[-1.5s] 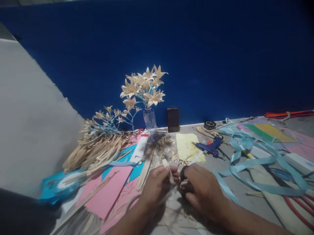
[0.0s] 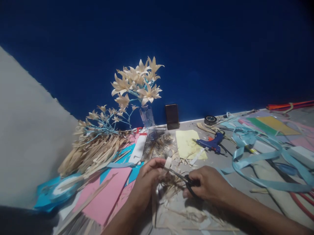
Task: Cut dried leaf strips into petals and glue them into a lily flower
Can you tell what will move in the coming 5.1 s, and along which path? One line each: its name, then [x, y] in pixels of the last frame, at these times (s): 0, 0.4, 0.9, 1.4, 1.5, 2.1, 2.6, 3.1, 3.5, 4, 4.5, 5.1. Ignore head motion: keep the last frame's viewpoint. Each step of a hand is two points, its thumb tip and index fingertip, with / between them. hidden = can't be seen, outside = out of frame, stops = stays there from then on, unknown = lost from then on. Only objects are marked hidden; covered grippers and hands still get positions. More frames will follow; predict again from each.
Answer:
black-handled scissors: [184, 179] [183, 183] [183, 177] [181, 183] [181, 184] [182, 185] [182, 185] [193, 168] [193, 169] [185, 170] [179, 182] [179, 183]
small pale dried leaf piece: [167, 165] [162, 180] [162, 165] [162, 165] [162, 165] [161, 165] [164, 170] [178, 182] [185, 189] [174, 177] [166, 165] [166, 166]
left hand: [166, 167]/[167, 165] [170, 170]/[167, 176] [165, 164]/[160, 166] [167, 166]/[161, 169] [167, 166]/[162, 171] [165, 166]/[161, 169] [167, 170]/[163, 173] [179, 179]/[171, 179] [187, 188]/[180, 192] [173, 172]/[166, 173] [170, 169]/[164, 174] [170, 169]/[164, 175]
right hand: [184, 195]/[196, 193] [186, 196]/[195, 195] [179, 194]/[193, 195] [182, 207]/[193, 207] [182, 207]/[192, 209] [182, 204]/[195, 209] [187, 207]/[195, 213] [180, 184]/[183, 175] [187, 191]/[186, 182] [179, 182]/[184, 192] [176, 207]/[186, 210] [177, 205]/[188, 210]

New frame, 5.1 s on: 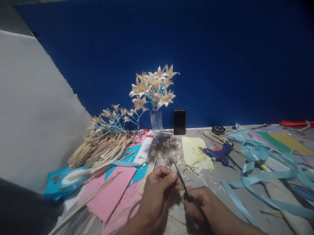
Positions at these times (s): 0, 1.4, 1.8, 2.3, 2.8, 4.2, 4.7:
black-handled scissors: [185, 189] [186, 191] [186, 192] [186, 191] [186, 191] [202, 175] [199, 177]
small pale dried leaf piece: [174, 170] [173, 171] [173, 171] [173, 170] [173, 171] [191, 193] [188, 193]
left hand: [178, 174]/[172, 179] [177, 173]/[171, 178] [177, 173]/[171, 179] [178, 174]/[171, 179] [177, 175]/[170, 177] [196, 198]/[187, 197] [188, 187]/[181, 188]
right hand: [183, 212]/[193, 219] [186, 216]/[196, 223] [184, 216]/[197, 222] [188, 217]/[197, 223] [188, 217]/[199, 224] [191, 195]/[192, 187] [189, 200]/[192, 195]

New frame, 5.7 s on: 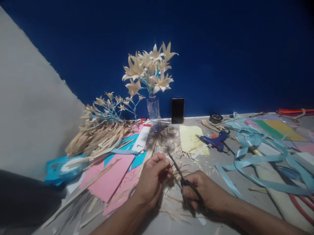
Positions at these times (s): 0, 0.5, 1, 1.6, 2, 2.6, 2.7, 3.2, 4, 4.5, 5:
black-handled scissors: [182, 176] [181, 178] [181, 177] [199, 160] [184, 178] [183, 179] [183, 179] [196, 161] [180, 175] stops
small pale dried leaf piece: [171, 161] [170, 160] [170, 160] [184, 173] [176, 169] [173, 168] [173, 168] [184, 178] [173, 163] stops
left hand: [172, 160]/[167, 164] [170, 160]/[164, 160] [170, 161]/[165, 162] [187, 176]/[180, 175] [178, 169]/[173, 169] [175, 167]/[169, 170] [175, 167]/[169, 168] [184, 174]/[180, 177] [174, 160]/[168, 163] [175, 161]/[170, 164] [175, 162]/[170, 166]
right hand: [178, 192]/[192, 205] [178, 191]/[188, 205] [179, 195]/[191, 205] [184, 177]/[188, 170] [181, 195]/[190, 200] [183, 198]/[196, 205] [181, 196]/[193, 204] [184, 181]/[187, 175] [175, 191]/[182, 204] [175, 195]/[185, 203] [176, 195]/[185, 202]

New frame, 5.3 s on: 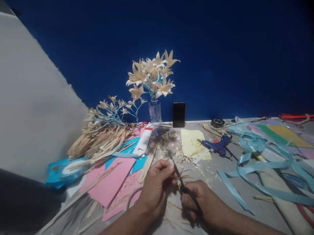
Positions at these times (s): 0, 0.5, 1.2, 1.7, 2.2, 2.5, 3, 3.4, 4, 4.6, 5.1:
black-handled scissors: [182, 183] [197, 163] [201, 168] [204, 165] [204, 162] [201, 165] [206, 153] [209, 150] [202, 154] [198, 158] [202, 162]
small pale dried leaf piece: [175, 169] [182, 176] [188, 184] [189, 182] [188, 178] [188, 187] [176, 135] hidden hidden hidden hidden
pale dried leaf strip: hidden hidden hidden hidden hidden hidden hidden hidden hidden [172, 169] [186, 177]
left hand: [176, 166]/[171, 170] [184, 177]/[177, 177] [191, 187]/[183, 190] [188, 179]/[185, 183] [184, 175]/[182, 182] [189, 181]/[183, 187] [176, 135]/[175, 137] [172, 129]/[170, 132] [166, 190]/[165, 191] [172, 170]/[172, 173] [182, 174]/[185, 174]
right hand: [178, 201]/[189, 210] [183, 179]/[186, 178] [187, 190]/[189, 180] [191, 180]/[194, 176] [190, 177]/[192, 173] [188, 184]/[189, 177] [194, 163]/[197, 166] [197, 162]/[200, 163] [191, 164]/[194, 163] [189, 172]/[191, 175] [191, 180]/[192, 172]

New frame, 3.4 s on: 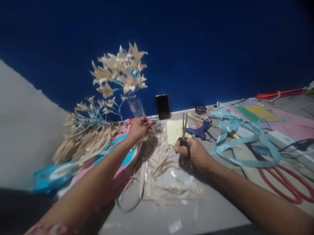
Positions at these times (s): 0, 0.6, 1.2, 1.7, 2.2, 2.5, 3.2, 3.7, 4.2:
black-handled scissors: [184, 138] [179, 142] [175, 146] [177, 149] [178, 151] [179, 141] [172, 145] [184, 140] [167, 166]
pale dried leaf strip: hidden hidden [150, 160] [163, 164] [168, 173] [164, 167] [163, 168] [163, 166] [150, 158]
left hand: [153, 123]/[152, 127] [150, 179]/[149, 180] [149, 160]/[150, 163] [159, 162]/[163, 162] [169, 172]/[166, 177] [160, 167]/[158, 170] [160, 169]/[157, 172] [158, 167]/[156, 169] [149, 157]/[147, 159]
right hand: [173, 150]/[177, 150] [170, 152]/[174, 151] [166, 159]/[170, 162] [167, 167]/[170, 159] [169, 174]/[170, 168] [172, 158]/[172, 155] [167, 165]/[167, 159] [175, 159]/[177, 154] [167, 186]/[168, 180]

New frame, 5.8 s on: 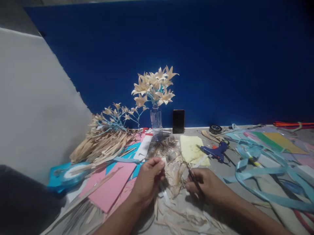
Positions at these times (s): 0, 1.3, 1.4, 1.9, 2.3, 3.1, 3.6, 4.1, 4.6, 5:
black-handled scissors: hidden [186, 188] [186, 188] [187, 192] [187, 192] [192, 176] [199, 167] [198, 167] [182, 185] [183, 186]
pale dried leaf strip: [163, 161] [172, 178] [173, 178] [172, 178] [172, 179] [175, 174] [186, 185] [186, 185] [174, 173] [175, 173]
left hand: [167, 162]/[163, 166] [172, 176]/[168, 177] [171, 176]/[168, 178] [171, 175]/[167, 176] [172, 177]/[169, 177] [174, 173]/[169, 175] [189, 188]/[181, 189] [190, 188]/[183, 190] [176, 172]/[170, 176] [176, 172]/[171, 177]

